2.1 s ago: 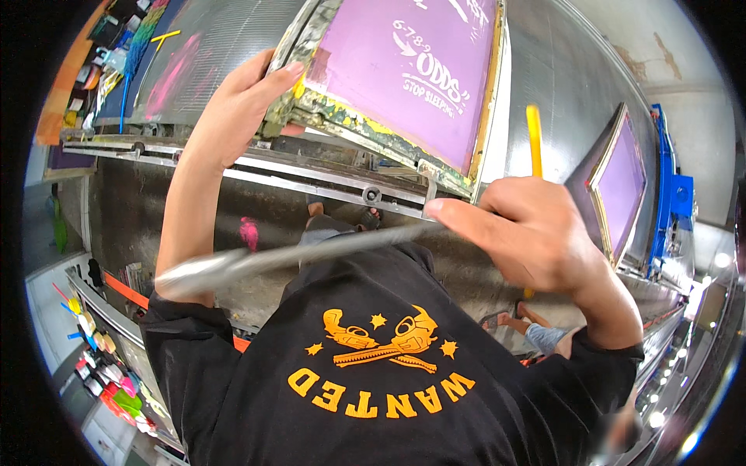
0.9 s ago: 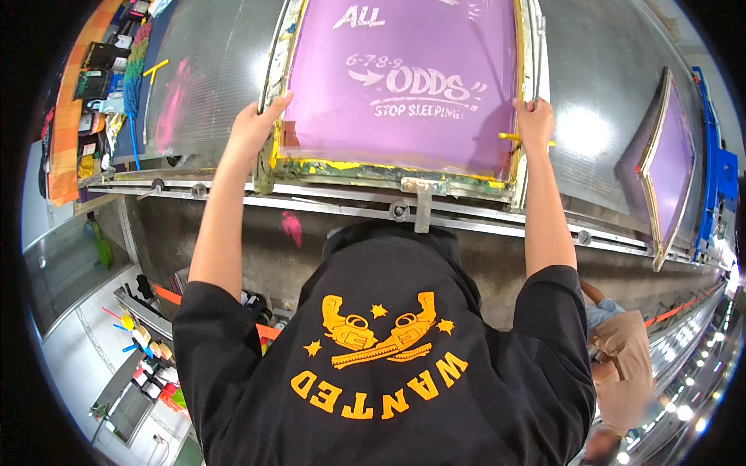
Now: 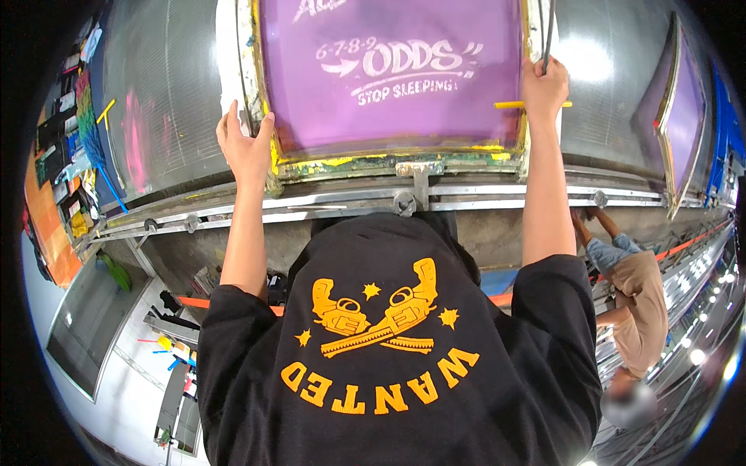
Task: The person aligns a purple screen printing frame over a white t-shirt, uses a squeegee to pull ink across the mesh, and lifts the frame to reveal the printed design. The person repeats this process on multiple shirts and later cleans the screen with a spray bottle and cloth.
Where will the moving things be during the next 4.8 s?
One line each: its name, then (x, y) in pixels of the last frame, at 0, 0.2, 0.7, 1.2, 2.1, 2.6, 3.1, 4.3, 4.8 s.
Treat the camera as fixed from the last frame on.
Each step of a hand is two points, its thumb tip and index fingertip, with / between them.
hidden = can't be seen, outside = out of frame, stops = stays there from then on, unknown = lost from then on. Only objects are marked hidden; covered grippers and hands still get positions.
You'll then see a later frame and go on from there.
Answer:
purple screen frame with 'Against All Odds' lettering: (394, 52) (390, 26) outside outside outside outside outside (386, 4) (370, 2)
T-shaped socket wrench with yellow handle: (548, 47) (538, 44) (540, 60) (540, 72) (561, 75) (564, 76) (564, 71) (556, 86) (525, 105)
left hand: (270, 114)/(240, 104) (286, 78)/(256, 60) outside (444, 9)/outside (401, 12)/outside (400, 15)/outside (403, 11)/outside (263, 161)/(256, 156) (264, 144)/(253, 152)
right hand: (526, 61)/(537, 78) (524, 65)/(533, 77) (526, 78)/(535, 92) (526, 89)/(534, 101) (542, 97)/(547, 89) (542, 99)/(547, 95) (544, 97)/(548, 96) (535, 113)/(540, 110) (513, 138)/(524, 148)

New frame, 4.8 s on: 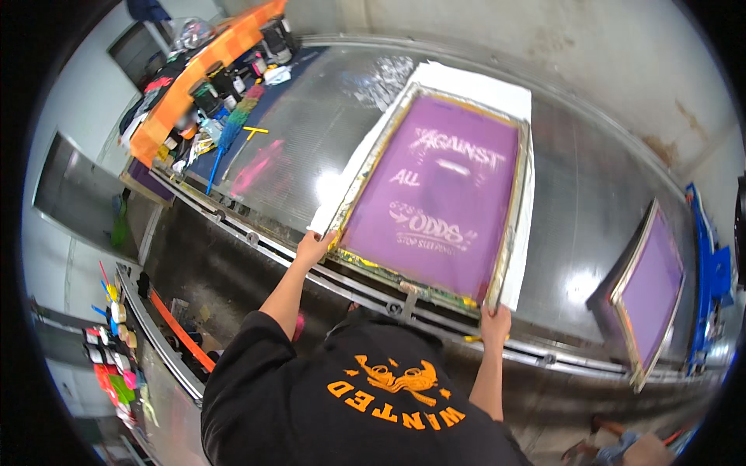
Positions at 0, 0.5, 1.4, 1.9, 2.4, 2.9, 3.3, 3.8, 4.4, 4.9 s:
purple screen frame with 'Against All Odds' lettering: (434, 192) (423, 176) (153, 259) (175, 263) (153, 230) (145, 194) (147, 174) (147, 154) (147, 159) (150, 160)
T-shaped socket wrench with yellow handle: (501, 285) (533, 278) (82, 254) (127, 194) (120, 172) (133, 135) (149, 116) (159, 111) (168, 119) (163, 108)
left hand: (335, 232)/(320, 236) (320, 249)/(311, 244) (218, 358)/(232, 357) (218, 349)/(235, 351) (181, 309)/(199, 315) (147, 255)/(158, 263) (144, 193)/(147, 204) (150, 151)/(151, 161) (130, 180)/(131, 191) (142, 172)/(142, 171)
right hand: (486, 309)/(493, 318) (507, 287)/(512, 293) (85, 267)/(87, 273) (137, 219)/(143, 214) (127, 186)/(132, 181) (134, 150)/(139, 146) (146, 131)/(148, 132) (153, 120)/(156, 121) (161, 130)/(164, 132) (159, 116)/(163, 115)

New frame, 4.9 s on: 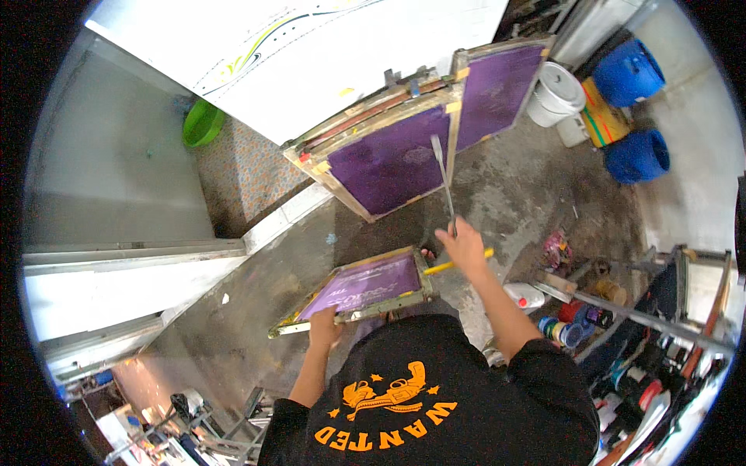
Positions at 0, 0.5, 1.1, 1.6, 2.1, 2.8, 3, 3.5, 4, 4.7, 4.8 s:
purple screen frame with 'Against All Odds' lettering: (359, 289) (360, 293) (362, 291) (358, 289) (351, 257) (399, 179) (397, 174) (390, 163) stops
T-shaped socket wrench with yellow handle: (449, 200) (361, 139) (383, 178) (412, 191) (547, 238) (481, 390) (445, 419) (449, 398) (383, 403) (320, 425) (321, 423)
purple screen frame with dice design: (390, 163) (386, 162) (408, 187) (431, 205) (495, 250) (481, 332) (469, 348) (421, 357) (381, 358) (373, 400) (395, 422)
left hand: (345, 325)/(335, 306) (350, 334)/(346, 321) (352, 331)/(347, 317) (349, 323)/(341, 311) (345, 266)/(314, 264) (402, 169)/(376, 166) (399, 148)/(380, 138) (430, 252)/(422, 254) (437, 350)/(407, 343) (406, 447)/(403, 443) (411, 458)/(409, 454)
right hand: (436, 231)/(447, 231) (377, 142)/(368, 125) (399, 189)/(397, 177) (431, 210)/(433, 195) (530, 265)/(546, 264) (491, 355)/(512, 362) (465, 386)/(485, 393) (422, 396)/(421, 402) (368, 402)/(368, 397) (322, 419)/(322, 407) (328, 418)/(324, 407)

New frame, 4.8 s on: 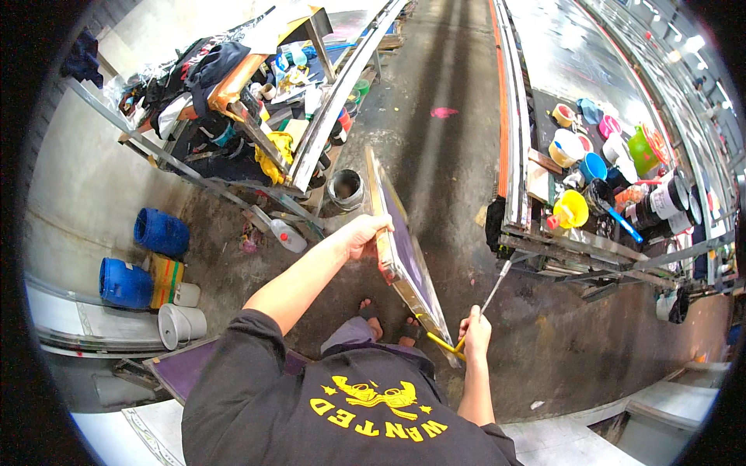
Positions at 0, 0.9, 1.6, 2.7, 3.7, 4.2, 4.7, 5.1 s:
T-shaped socket wrench with yellow handle: (486, 303) (449, 158) (467, 156) (429, 191) hidden hidden hidden hidden
purple screen frame with dice design: (406, 256) (387, 59) (404, 75) (326, 228) (237, 255) (221, 260) (212, 258) (186, 260)
yellow cloth: (275, 156) (275, 156) (275, 156) (275, 156) (275, 156) (275, 156) (275, 156) (265, 183)
left hand: (389, 225)/(390, 231) (319, 40)/(335, 35) (369, 50)/(373, 52) (310, 226)/(322, 216) (205, 297)/(218, 281) (193, 294)/(204, 279) (173, 286)/(185, 275) (161, 282)/(168, 272)
right hand: (471, 306)/(464, 321) (434, 158)/(433, 168) (458, 153)/(457, 169) (426, 174)/(423, 162) (288, 6)/(278, 4) (293, 2)/outside (257, 171)/(265, 142) (268, 177)/(274, 162)

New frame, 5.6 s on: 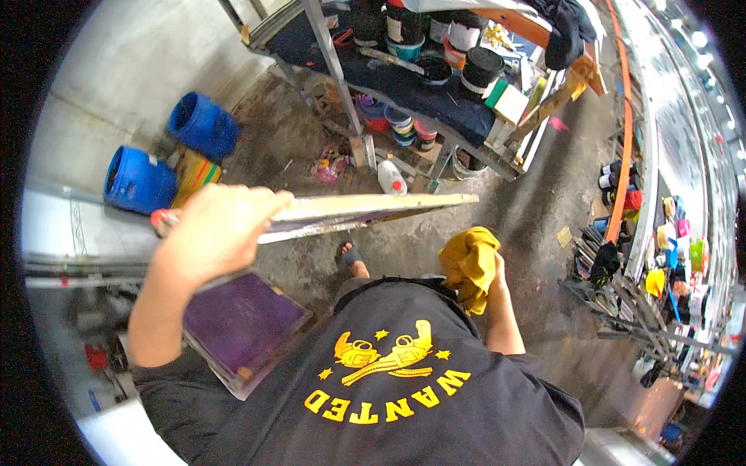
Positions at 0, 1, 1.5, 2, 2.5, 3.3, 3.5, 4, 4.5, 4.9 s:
purple screen frame with dice design: (344, 213) (357, 343) (238, 358) (338, 276) (368, 259) (394, 217) (399, 213) (427, 230) stops
yellow cloth: (470, 266) (419, 325) (391, 263) (454, 266) (476, 247) (558, 276) (561, 313) (543, 300) (585, 348) (590, 408)
right hand: (477, 244)/(462, 245) (413, 301)/(401, 313) (391, 223)/(368, 234) (454, 232)/(438, 240) (476, 212)/(459, 219) (584, 257)/(565, 251) (588, 300)/(575, 289) (548, 317)/(552, 294) (596, 365)/(589, 352) (580, 410)/(581, 400)

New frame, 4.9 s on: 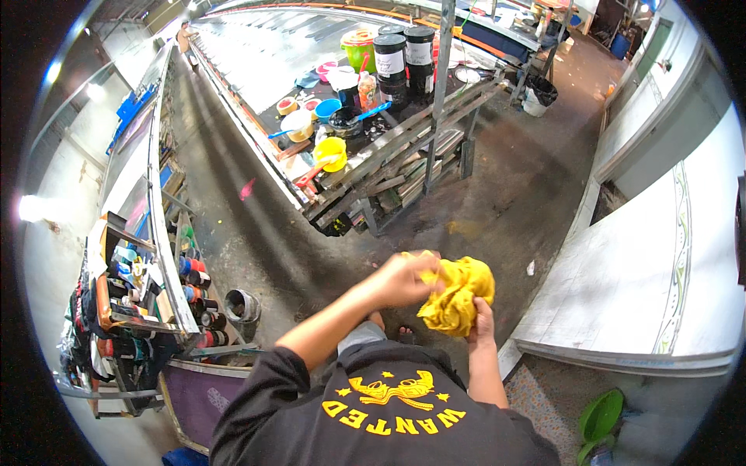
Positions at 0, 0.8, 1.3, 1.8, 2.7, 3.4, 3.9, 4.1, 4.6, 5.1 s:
yellow cloth: (457, 295) (520, 256) (516, 206) (488, 181) (398, 260) (341, 283) (406, 302) (402, 316) (391, 317) (376, 316)
plastic bottle of orange liquid with white cap: (367, 90) (363, 98) (372, 94) (284, 171) (234, 457) (181, 438) (169, 427) (169, 429) (229, 458) (192, 440)
left hand: (433, 283)/(434, 264) (374, 99)/(354, 107) (380, 93)/(364, 95) (288, 171)/(271, 173) (247, 455)/(235, 461) (191, 443)/(182, 445) (173, 430)/(166, 428) (174, 433)/(170, 434) (236, 462)/(228, 461) (197, 442)/(192, 444)
right hand: (471, 296)/(460, 286) (540, 264)/(532, 254) (535, 203)/(525, 198) (493, 170)/(483, 174) (396, 254)/(395, 262) (337, 272)/(338, 275) (404, 301)/(403, 306) (405, 312)/(403, 317) (389, 314)/(388, 313) (374, 311)/(373, 308)

